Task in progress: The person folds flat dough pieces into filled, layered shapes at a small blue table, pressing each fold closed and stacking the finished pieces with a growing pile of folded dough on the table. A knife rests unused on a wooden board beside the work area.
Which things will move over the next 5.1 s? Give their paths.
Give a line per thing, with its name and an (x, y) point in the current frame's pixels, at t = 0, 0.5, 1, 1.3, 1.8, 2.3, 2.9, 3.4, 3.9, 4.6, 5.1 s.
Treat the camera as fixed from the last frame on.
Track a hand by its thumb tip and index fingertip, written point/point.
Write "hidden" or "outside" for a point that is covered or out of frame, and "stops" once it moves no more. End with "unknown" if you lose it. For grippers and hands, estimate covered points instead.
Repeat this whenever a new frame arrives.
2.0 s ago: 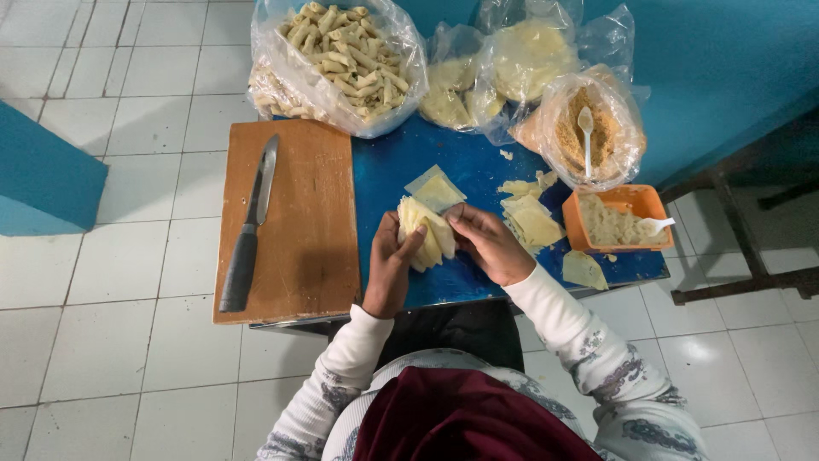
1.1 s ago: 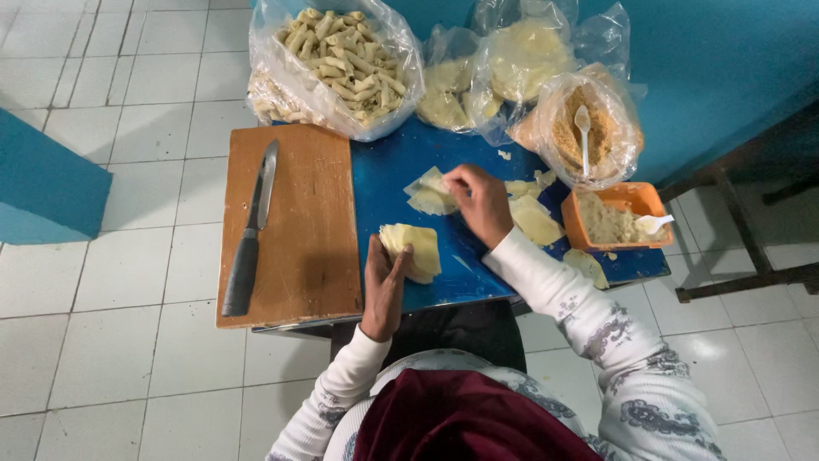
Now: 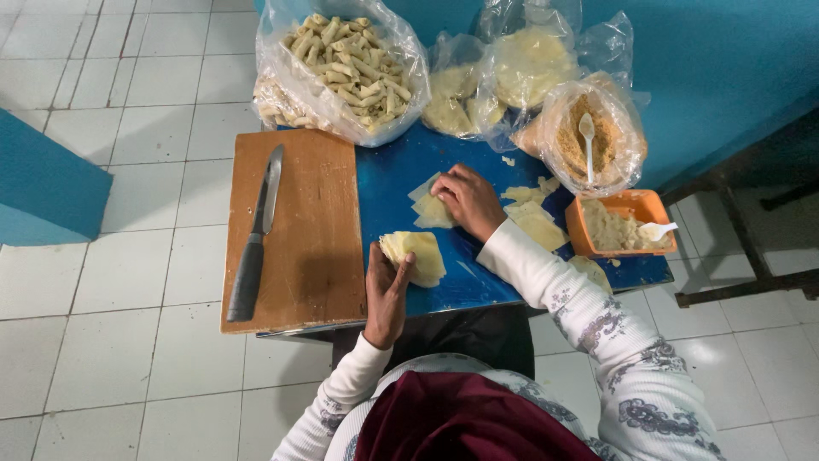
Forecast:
stack of yellow dough wrappers: (417, 255) (417, 246) (425, 248) (410, 249) (407, 245) (408, 244) (416, 232) (416, 243) (400, 243) (435, 248) (421, 236)
thin dough wrapper: hidden hidden (439, 235) (471, 193) (439, 208) (435, 210) (439, 199) (439, 199) hidden hidden hidden
thin dough wrapper: hidden hidden hidden hidden hidden hidden hidden (436, 230) (440, 210) (475, 190) (447, 210)
left hand: (412, 255)/(402, 247) (408, 243)/(407, 233) (416, 239)/(417, 235) (398, 239)/(401, 239) (388, 249)/(392, 233) (391, 250)/(397, 244) (406, 237)/(413, 234) (412, 237)/(405, 233) (393, 244)/(387, 228) (423, 238)/(434, 229) (408, 221)/(424, 196)
right hand: (438, 195)/(437, 192) (438, 241)/(439, 227) (451, 233)/(447, 239) (479, 185)/(476, 187) (447, 225)/(446, 219) (450, 211)/(442, 203) (424, 241)/(428, 229) (446, 223)/(444, 227) (451, 215)/(452, 209) (482, 180)/(482, 184) (450, 231)/(444, 215)

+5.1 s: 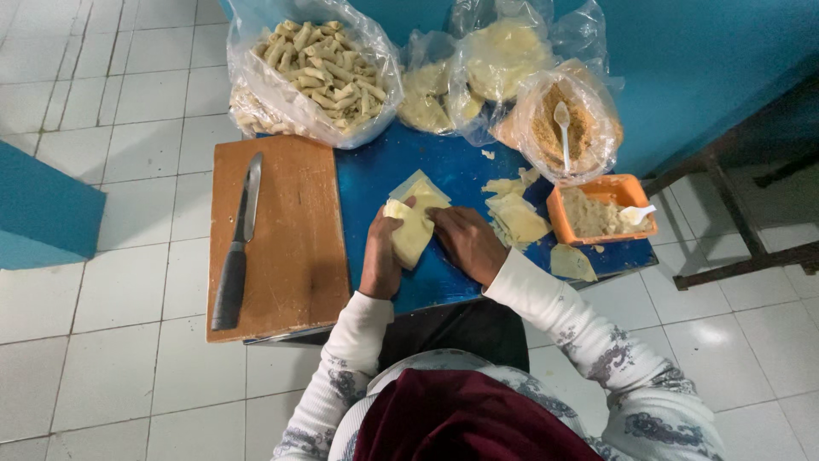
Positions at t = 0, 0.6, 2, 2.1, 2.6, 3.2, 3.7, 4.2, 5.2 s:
stack of yellow dough wrappers: (409, 234) (419, 269) (424, 270) (424, 270) (421, 271) (423, 264) (426, 256) stops
left hand: (395, 220)/(410, 195) (411, 264)/(424, 228) (417, 266)/(428, 225) (417, 269)/(432, 233) (417, 274)/(433, 234) (424, 274)/(430, 229) (424, 257)/(423, 228) stops
right hand: (439, 228)/(431, 212) (431, 210)/(433, 203) (560, 226)/(577, 194) (552, 231)/(570, 197) (548, 224)/(567, 201) (549, 218)/(572, 214) (459, 222)/(428, 204) (470, 202)/(441, 187) (548, 194)/(537, 175)

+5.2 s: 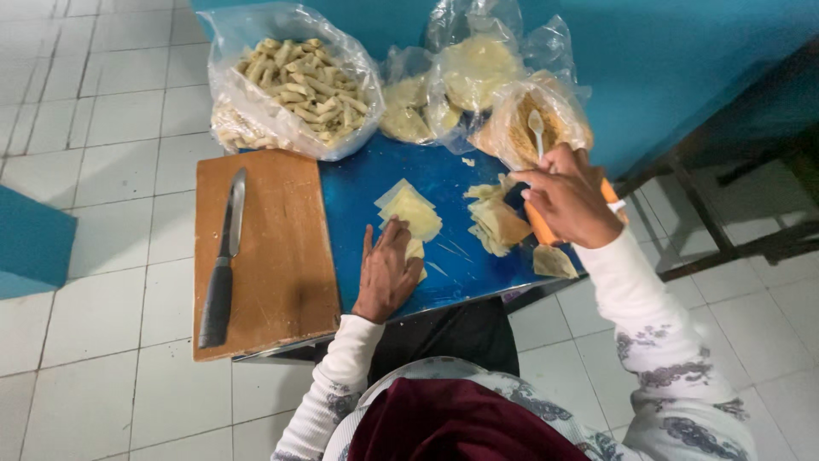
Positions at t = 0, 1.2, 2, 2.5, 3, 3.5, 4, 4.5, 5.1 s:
stack of yellow dough wrappers: (415, 260) (417, 259) (420, 257) (418, 256) (414, 256) (396, 242) (401, 238) (398, 243) (395, 245)
thin dough wrapper: hidden hidden hidden hidden hidden hidden hidden (407, 235) (426, 230)
left hand: (413, 261)/(410, 235) (415, 261)/(411, 235) (419, 261)/(414, 237) (417, 259)/(412, 230) (414, 252)/(408, 220) (397, 240)/(393, 234) (393, 243)/(397, 240) (395, 243)/(392, 242) (386, 240)/(387, 230)
right hand: (528, 199)/(516, 181) (443, 213)/(413, 199) (440, 193)/(403, 186) (435, 196)/(400, 179) (457, 182)/(426, 166) (416, 255)/(422, 224) (418, 235)/(421, 201) (418, 236)/(423, 205) (441, 220)/(442, 196)

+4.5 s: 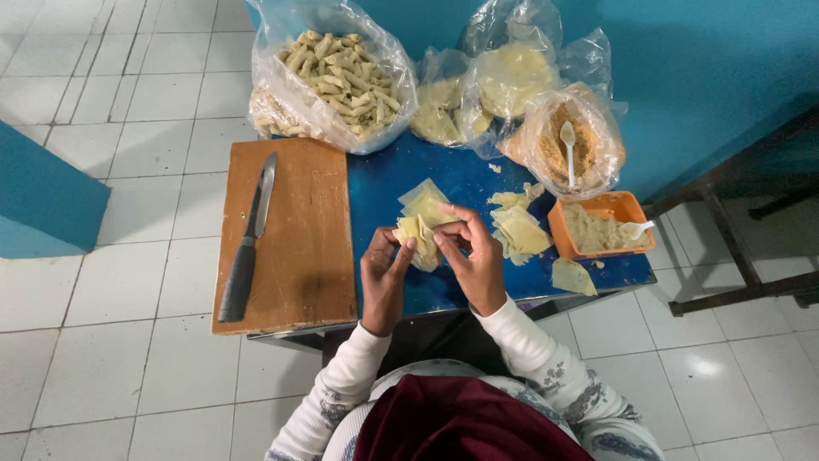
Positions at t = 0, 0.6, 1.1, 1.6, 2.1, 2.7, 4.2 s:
stack of yellow dough wrappers: (416, 242) (412, 244) (384, 236) (391, 232) (406, 231) (411, 241) (401, 256)
thin dough wrapper: (426, 234) (444, 232) (428, 221) (432, 224) stops
thin dough wrapper: hidden hidden hidden hidden hidden (504, 205) (529, 231)
left hand: (413, 241)/(409, 240) (404, 238)/(406, 228) (367, 234)/(370, 223) (377, 237)/(380, 221) (399, 237)/(403, 226) (403, 241)/(403, 226) (393, 255)/(388, 237)
right hand: (436, 237)/(444, 207) (460, 224)/(463, 200) (441, 225)/(439, 200) (444, 232)/(441, 204) (419, 241)/(420, 220) (520, 206)/(528, 182) (464, 203)/(469, 178)

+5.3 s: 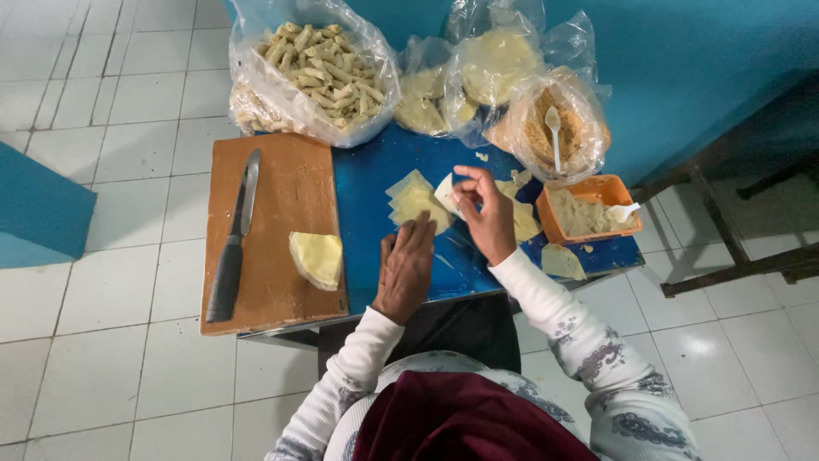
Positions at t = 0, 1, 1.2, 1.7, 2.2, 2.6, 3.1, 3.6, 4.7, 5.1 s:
thin dough wrapper: (523, 220) (523, 220) (523, 220) (506, 217) (518, 211) (483, 231) (442, 234) (432, 237) (449, 227) (430, 234)
thin dough wrapper: (449, 195) (432, 228) (433, 230) (426, 223) stops
left hand: (427, 248)/(432, 220) (436, 261)/(427, 227) (434, 258)/(429, 226) (435, 257)/(426, 231) (434, 250)/(432, 229) (463, 231)/(468, 232) (435, 239)/(444, 242) (431, 243)/(429, 242) (413, 237)/(411, 238) (420, 245)/(416, 243)
right hand: (457, 194)/(460, 171) (456, 224)/(442, 205) (457, 233)/(437, 200) (518, 221)/(509, 201) (537, 203)/(533, 177) (499, 214)/(493, 184) (454, 240)/(458, 206) (440, 249)/(453, 208) (463, 222)/(468, 189) (435, 255)/(464, 199)

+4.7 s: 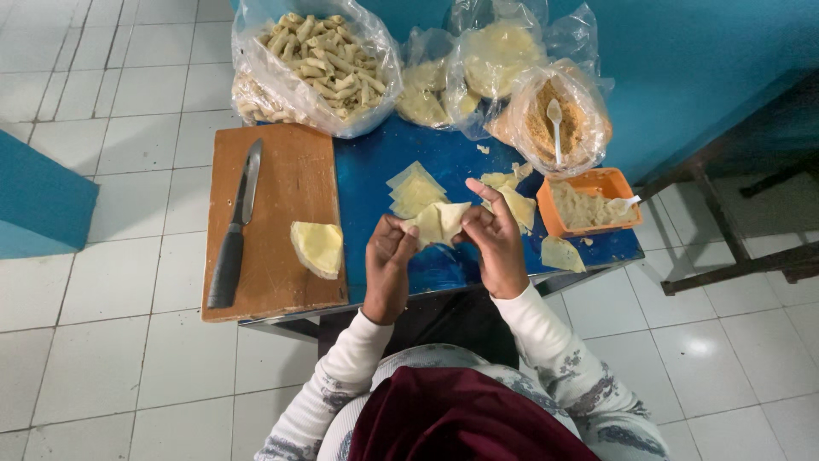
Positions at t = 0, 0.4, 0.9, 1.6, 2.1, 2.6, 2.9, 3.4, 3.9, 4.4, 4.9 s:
thin dough wrapper: (449, 219) (431, 226) (459, 210) (443, 201) (432, 220) (433, 237) (430, 238) (433, 239) stops
thin dough wrapper: (425, 227) (417, 239) (406, 255) (432, 221) hidden hidden hidden hidden hidden hidden hidden
left hand: (414, 229)/(412, 231) (421, 237)/(417, 235) (395, 251)/(392, 247) (413, 243)/(425, 211) (405, 239)/(418, 210) (405, 250)/(423, 226) stops
right hand: (464, 215)/(469, 182) (435, 247)/(465, 191) (475, 210)/(484, 176) (457, 205)/(470, 166) (439, 241)/(440, 200) (448, 219)/(453, 187) (433, 224)/(437, 186) (437, 219)/(439, 179) (539, 230)/(558, 196) (533, 216)/(558, 205) (454, 228)/(428, 211)

